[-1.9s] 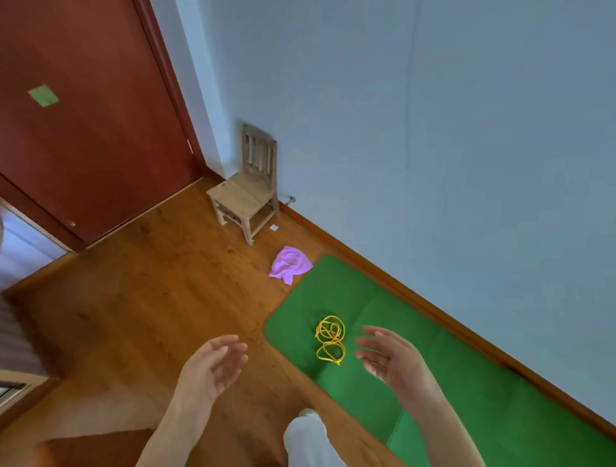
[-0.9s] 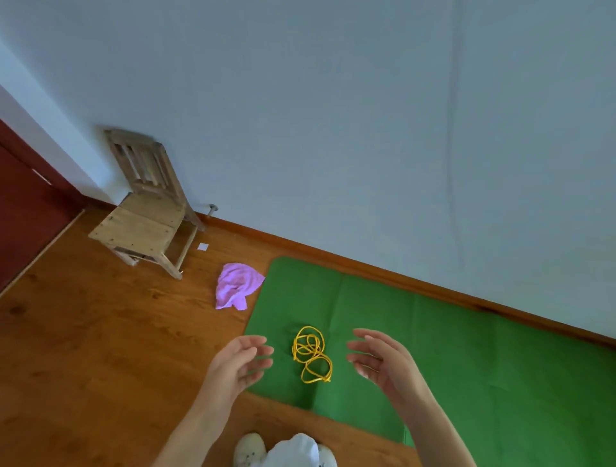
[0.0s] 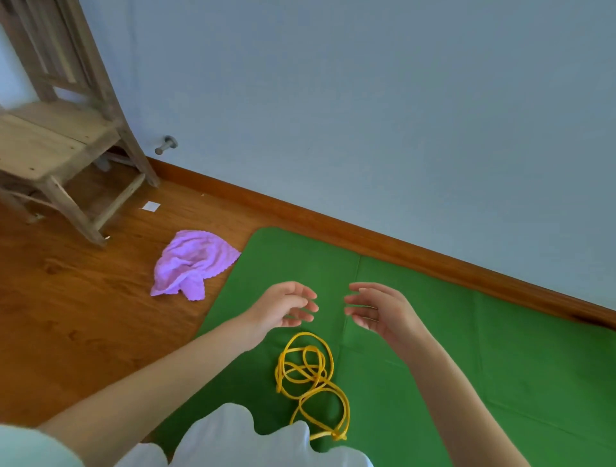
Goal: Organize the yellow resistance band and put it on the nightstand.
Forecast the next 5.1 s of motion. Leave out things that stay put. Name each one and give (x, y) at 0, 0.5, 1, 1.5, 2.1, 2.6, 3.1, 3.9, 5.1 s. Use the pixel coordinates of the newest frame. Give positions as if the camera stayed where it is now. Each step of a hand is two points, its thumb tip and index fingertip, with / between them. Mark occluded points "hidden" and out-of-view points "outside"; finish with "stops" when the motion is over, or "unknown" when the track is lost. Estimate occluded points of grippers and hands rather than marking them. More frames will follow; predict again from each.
yellow resistance band: (313, 384) (313, 384) (313, 384) (309, 389) (307, 389) (306, 391) (307, 394) (303, 378) (303, 392)
left hand: (303, 301)/(315, 299) (296, 349)/(304, 346) (289, 366)/(277, 347) (280, 379)/(273, 352) (290, 377)/(289, 377) (293, 373)/(290, 376) (296, 376)/(293, 379) (265, 345)/(271, 343) (304, 356)/(303, 352)
right hand: (357, 295)/(347, 289) (320, 337)/(313, 335) (336, 384)/(334, 373) (323, 385)/(331, 366) (318, 383)/(329, 368) (319, 385)/(328, 371) (320, 390)/(329, 374) (332, 363)/(331, 357) (309, 356)/(314, 364)

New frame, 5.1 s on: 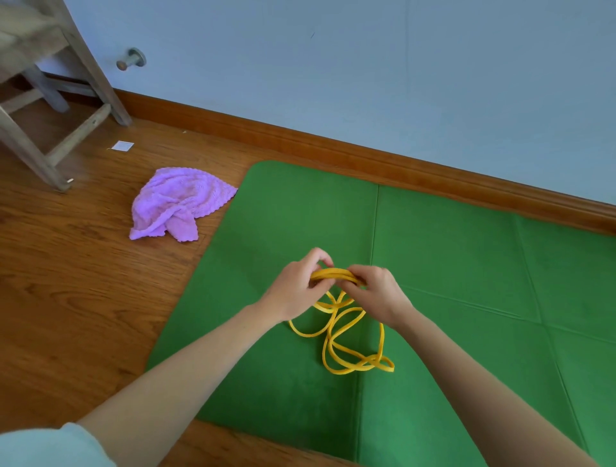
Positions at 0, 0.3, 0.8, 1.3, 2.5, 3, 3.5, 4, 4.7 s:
yellow resistance band: (340, 318) (340, 310) (342, 300) (340, 303) (332, 308) (332, 307) (324, 313) (342, 309) (362, 289)
left hand: (334, 277)/(334, 271) (324, 272)/(327, 276) (310, 239)/(310, 231) (324, 258)/(326, 284) (265, 255)/(274, 256) (280, 252)/(286, 250) (262, 293)/(254, 280) (315, 254)/(325, 256) (383, 266)/(383, 228)
right hand: (340, 279)/(346, 289) (345, 257)/(348, 266) (352, 239)/(350, 241) (355, 243)/(357, 251) (387, 265)/(380, 260) (365, 261)/(361, 269) (367, 295)/(372, 265) (312, 276)/(317, 224) (335, 212)/(320, 182)

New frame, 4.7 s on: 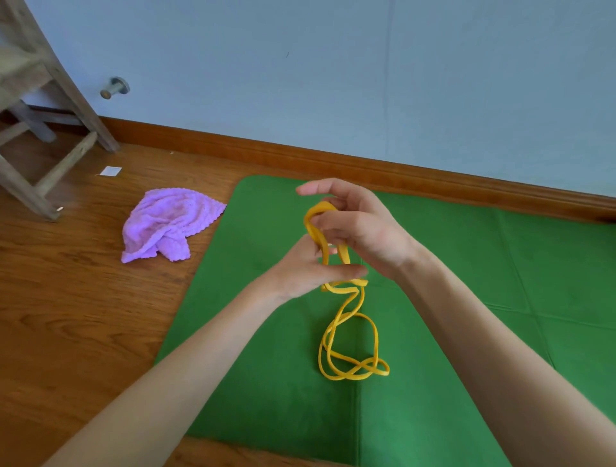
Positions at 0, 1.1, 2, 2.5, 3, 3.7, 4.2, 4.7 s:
yellow resistance band: (345, 294) (293, 281) (276, 287) (302, 294) (307, 289) (301, 295) (323, 292) (314, 294)
left hand: (365, 271)/(361, 234) (218, 184)/(230, 191) (193, 206)/(209, 211) (270, 213)/(286, 221) (278, 215)/(288, 222) (254, 222)/(249, 232) (335, 272)/(323, 260) (332, 266)/(323, 266)
right hand: (313, 223)/(297, 196) (309, 308)/(312, 315) (390, 270)/(390, 287) (334, 258)/(328, 250) (294, 305)/(291, 266) (325, 282)/(331, 282) (317, 249)/(324, 251) (302, 242)/(299, 247)

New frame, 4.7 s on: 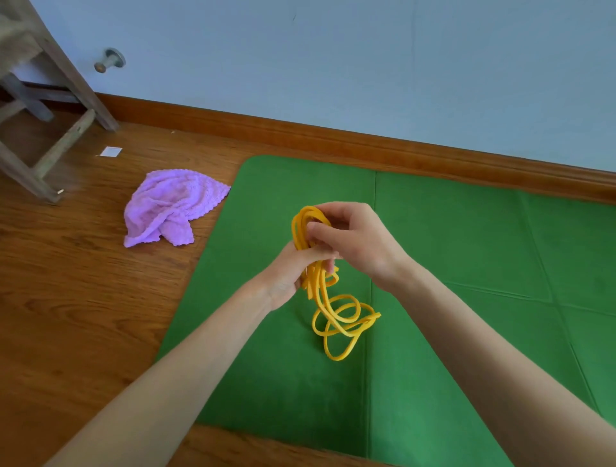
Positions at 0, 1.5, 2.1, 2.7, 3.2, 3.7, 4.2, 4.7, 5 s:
yellow resistance band: (324, 284) (321, 274) (312, 277) (289, 251) (275, 257) (269, 263) (275, 281) (310, 291) (304, 290)
left hand: (344, 254)/(334, 254) (328, 244)/(322, 263) (335, 273)/(335, 271) (308, 238)/(308, 239) (269, 227)/(284, 236) (255, 234)/(256, 243) (273, 257)/(263, 260) (325, 262)/(330, 271) (317, 257)/(321, 270)
right hand: (311, 228)/(307, 234) (338, 247)/(355, 253) (320, 268)/(317, 268) (321, 249)/(334, 263) (353, 258)/(355, 262) (346, 283)/(362, 290) (363, 283)/(362, 282) (333, 280)/(326, 275) (343, 276)/(331, 265)

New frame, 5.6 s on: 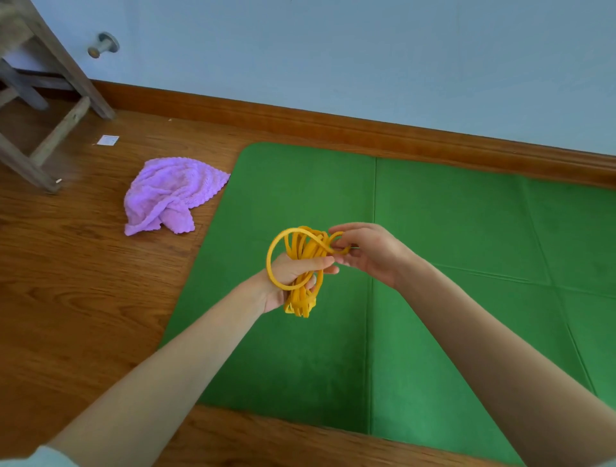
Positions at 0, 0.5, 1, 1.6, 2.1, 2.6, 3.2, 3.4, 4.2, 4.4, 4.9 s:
yellow resistance band: (303, 268) (305, 254) (310, 258) (303, 260) (325, 285) (344, 277) (410, 218) (452, 180) hidden hidden hidden
left hand: (333, 264)/(338, 268) (319, 246)/(322, 250) (330, 246)/(334, 244) (318, 241)/(324, 247) (353, 268)/(351, 263) (336, 261)/(340, 273) (300, 194)/(307, 195) (317, 144)/(326, 153) unknown
right hand: (339, 249)/(326, 237) (341, 228)/(343, 243) (320, 245)/(307, 256) (308, 254)/(339, 217) (311, 300)/(302, 286) (326, 290)/(331, 291) (398, 209)/(387, 205) (440, 169)/(422, 168) unknown

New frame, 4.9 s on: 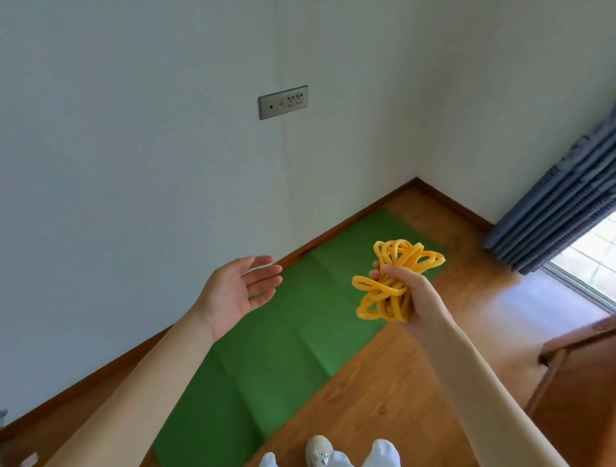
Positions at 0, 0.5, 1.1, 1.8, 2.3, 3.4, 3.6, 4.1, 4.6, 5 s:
yellow resistance band: (395, 279) (578, 291) outside outside outside outside outside outside outside outside
left hand: (257, 260)/(274, 261) (468, 230)/(484, 234) (592, 177)/(603, 184) outside outside outside outside outside outside outside
right hand: (377, 268)/(369, 266) (560, 275)/(557, 273) outside outside outside outside outside outside outside outside

